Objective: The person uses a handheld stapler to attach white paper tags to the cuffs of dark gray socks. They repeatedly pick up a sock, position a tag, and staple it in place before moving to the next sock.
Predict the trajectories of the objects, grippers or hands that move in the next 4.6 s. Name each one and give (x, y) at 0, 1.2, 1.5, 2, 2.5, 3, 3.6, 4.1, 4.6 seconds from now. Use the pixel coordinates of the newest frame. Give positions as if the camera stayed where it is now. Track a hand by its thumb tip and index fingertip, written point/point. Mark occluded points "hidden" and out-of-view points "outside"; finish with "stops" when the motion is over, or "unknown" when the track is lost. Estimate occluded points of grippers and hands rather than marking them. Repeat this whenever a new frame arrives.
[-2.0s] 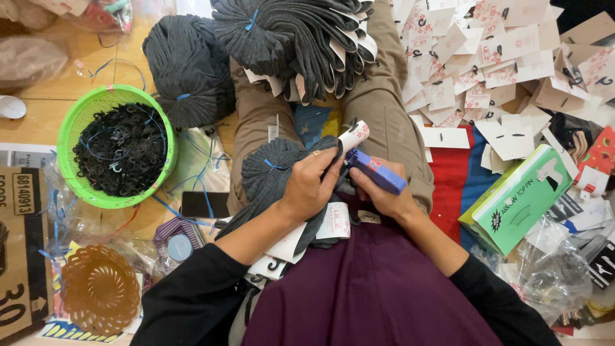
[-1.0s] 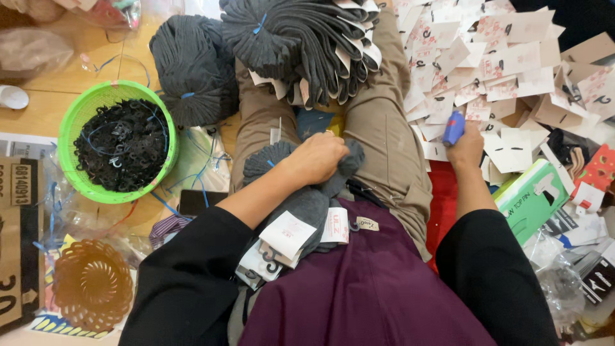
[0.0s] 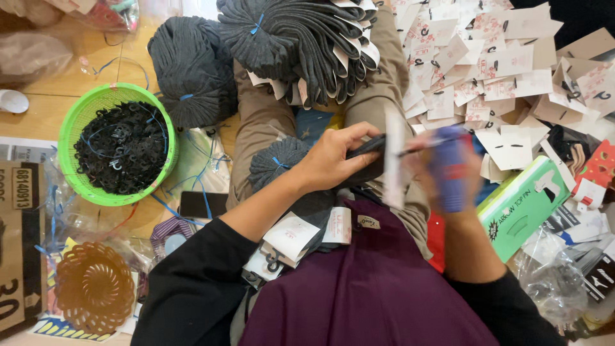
blue tagging gun: (450, 168) (375, 173) (369, 173) (367, 175) (375, 168) (376, 172) (454, 97) (455, 108) (510, 128)
bundle of dark gray socks tied with blue string: (293, 187) (286, 190) (281, 188) (281, 184) (285, 187) (285, 185) (291, 187) (290, 183) (296, 186)
white paper tag with red print: (395, 157) (346, 132) (357, 134) (353, 133) (353, 132) (350, 138) (282, 234) stops
left hand: (376, 156)/(381, 145) (335, 137)/(336, 133) (342, 147)/(349, 143) (338, 148)/(341, 140) (341, 155)/(344, 143) (335, 153)/(339, 150) (337, 159)/(322, 149) (341, 163)/(338, 159) (365, 168)/(361, 158)
right hand: (450, 160)/(451, 134) (348, 174)/(357, 180) (348, 172)/(360, 182) (347, 173)/(359, 174) (350, 168)/(360, 196) (354, 178)/(369, 194) (444, 106)/(451, 101) (447, 118)/(454, 114) (467, 128)/(474, 117)

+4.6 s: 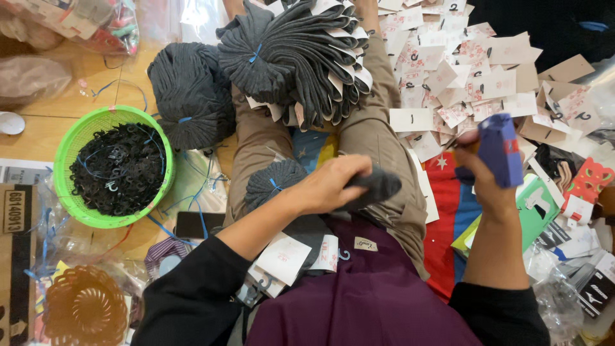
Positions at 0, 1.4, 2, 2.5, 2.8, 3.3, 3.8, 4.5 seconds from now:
blue tagging gun: (500, 150) (375, 191) (370, 189) (372, 192) (373, 190) (446, 184) (415, 134) (451, 123)
bundle of dark gray socks tied with blue string: (293, 207) (285, 208) (282, 209) (282, 211) (281, 211) (290, 212) (293, 219) (289, 209)
white paper tag with red print: (455, 140) (344, 150) (359, 153) (352, 159) (358, 154) (328, 140) (324, 272) (324, 272)
left hand: (361, 189)/(357, 180) (332, 152)/(327, 159) (340, 169)/(344, 164) (338, 170)/(339, 167) (339, 175)/(340, 170) (315, 156)/(314, 160) (336, 193)/(329, 184) (367, 209)/(377, 188)
right hand: (459, 149)/(465, 139) (352, 192)/(359, 193) (348, 185)/(359, 199) (344, 192)/(354, 198) (349, 187)/(361, 203) (399, 187)/(403, 191) (414, 145)/(422, 138) (441, 131)/(454, 125)

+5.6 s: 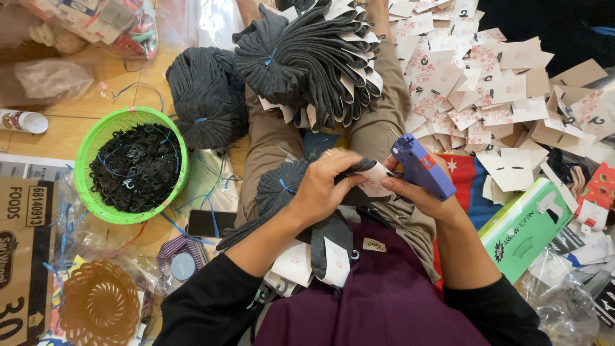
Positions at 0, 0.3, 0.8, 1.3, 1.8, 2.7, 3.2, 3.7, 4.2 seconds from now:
blue tagging gun: (423, 167) (390, 198) (378, 197) (372, 192) (375, 193) (387, 185) (454, 183) (436, 190) (450, 186)
bundle of dark gray socks tied with blue string: (296, 210) (295, 211) (296, 213) (293, 211) (293, 210) (295, 212) (304, 222) (313, 142) (300, 55)
white paper tag with red print: (376, 179) (354, 151) (350, 149) (359, 152) (365, 151) (362, 154) (372, 247) (390, 143) hidden
left hand: (368, 176)/(366, 154) (345, 154)/(339, 158) (341, 155)/(337, 153) (343, 168)/(344, 168) (348, 168)/(347, 168) (350, 174)/(349, 168) (303, 182)/(295, 167) (255, 77)/(237, 78) (232, 20)/(223, 28)
right hand: (383, 182)/(391, 166) (366, 198)/(375, 193) (357, 196)/(366, 198) (351, 190)/(364, 195) (354, 189)/(370, 189) (373, 180)/(371, 202) (444, 189)/(454, 196) (445, 198)/(444, 198) (439, 190)/(451, 196)

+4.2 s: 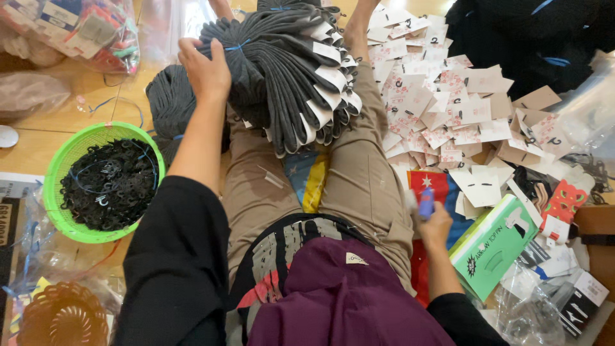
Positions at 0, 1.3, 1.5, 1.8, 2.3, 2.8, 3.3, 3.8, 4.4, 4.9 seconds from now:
blue tagging gun: (426, 203) (428, 187) (445, 184) (451, 188) (407, 193) (420, 196) (361, 199) (362, 195) (335, 225) (332, 221)
bundle of dark gray socks tied with blue string: (279, 77) (268, 97) stops
bundle of dark gray socks tied with blue string: (173, 104) (188, 191) (230, 230) (270, 210) (267, 231) (276, 226) (267, 237) (261, 237) (251, 235) (244, 232)
white paper tag with red print: hidden (410, 192) (419, 186) (421, 189) (382, 211) (387, 192) (325, 204) (320, 199) (303, 186) (320, 188)
left hand: (212, 42)/(202, 49) (157, 202)/(203, 170) (199, 231)/(256, 188) (224, 264)/(285, 239) (286, 210)/(307, 197) (322, 181)/(329, 173) (327, 184)/(324, 154) (312, 196)/(313, 193) (293, 183)/(287, 189) (303, 201)/(305, 198)
right hand: (415, 207)/(427, 212) (417, 193)/(425, 193) (428, 190)/(432, 183) (427, 189)/(436, 183) (386, 201)/(394, 191) (383, 195)/(392, 186) (327, 204)/(339, 180) (333, 203)/(346, 182) (309, 231)/(317, 234) (308, 224)/(318, 232)

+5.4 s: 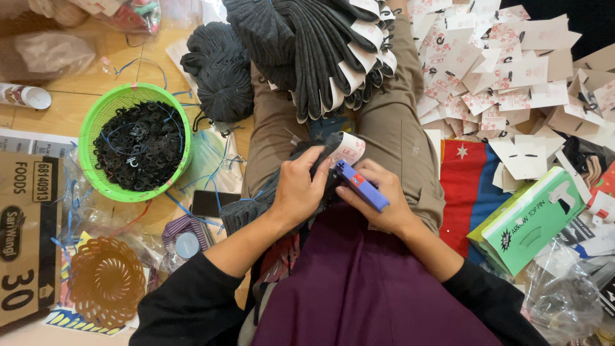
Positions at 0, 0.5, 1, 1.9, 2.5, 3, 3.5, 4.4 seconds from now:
blue tagging gun: (361, 185) (372, 177) (490, 169) (545, 221) (585, 219) (425, 180) (442, 171) (381, 175)
bundle of dark gray socks tied with blue string: (274, 192) (278, 191) (302, 179) (302, 181) (287, 183) (274, 195) stops
white paper tag with red print: (349, 149) (350, 144) (320, 220) (286, 249) stops
green box of tag pins: (529, 219) (529, 219) (529, 219) (535, 231) (528, 228) (528, 210) stops
strip of translucent plastic fasteners: hidden hidden hidden hidden hidden (380, 166) (356, 158) (339, 150)
left hand: (330, 160)/(331, 150) (342, 168)/(339, 152) (283, 140)/(303, 173) (349, 192)/(345, 198) (357, 187)/(356, 191) (384, 191)/(383, 175) (354, 148)/(356, 154) (349, 148)/(346, 141)
right hand: (338, 188)/(350, 190) (351, 175)/(353, 200) (467, 156)/(460, 163) (526, 225)/(540, 230) (575, 222)/(592, 228) (387, 183)/(399, 174) (405, 171)/(413, 164) (366, 179)/(372, 171)

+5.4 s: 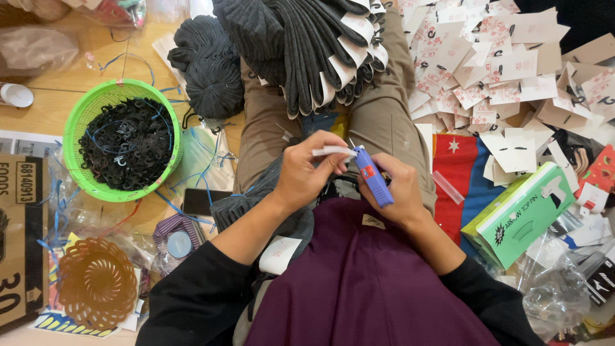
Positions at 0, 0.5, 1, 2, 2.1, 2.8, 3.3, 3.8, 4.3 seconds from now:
blue tagging gun: (373, 177) (476, 130) (488, 124) (527, 153) (464, 173) (393, 160) (366, 177) (372, 172) (470, 123)
bundle of dark gray socks tied with blue string: (264, 197) (278, 187) (275, 189) (295, 179) (292, 181) (282, 189) (277, 192) (274, 191) (294, 189)
white paper tag with red print: hidden hidden hidden (467, 151) (418, 158) (349, 147) (349, 133) (347, 131) (270, 242)
strip of translucent plastic fasteners: (333, 151) hidden hidden (548, 118) (473, 151) (373, 119) (333, 145) (341, 135) hidden
left hand: (347, 150)/(346, 146) (295, 165)/(290, 157) (301, 162)/(299, 160) (365, 164)/(371, 148) (366, 167)/(374, 151) (335, 148)/(333, 145) (332, 147)/(335, 136) (337, 164)/(328, 123) (327, 167)/(313, 173)
right hand: (360, 179)/(366, 170) (464, 134)/(471, 142) (476, 130)/(489, 132) (478, 142)/(484, 134) (423, 160)/(429, 151) (363, 159)/(375, 150) (345, 175)/(355, 180) (343, 175)/(356, 196) (442, 130)/(451, 129)

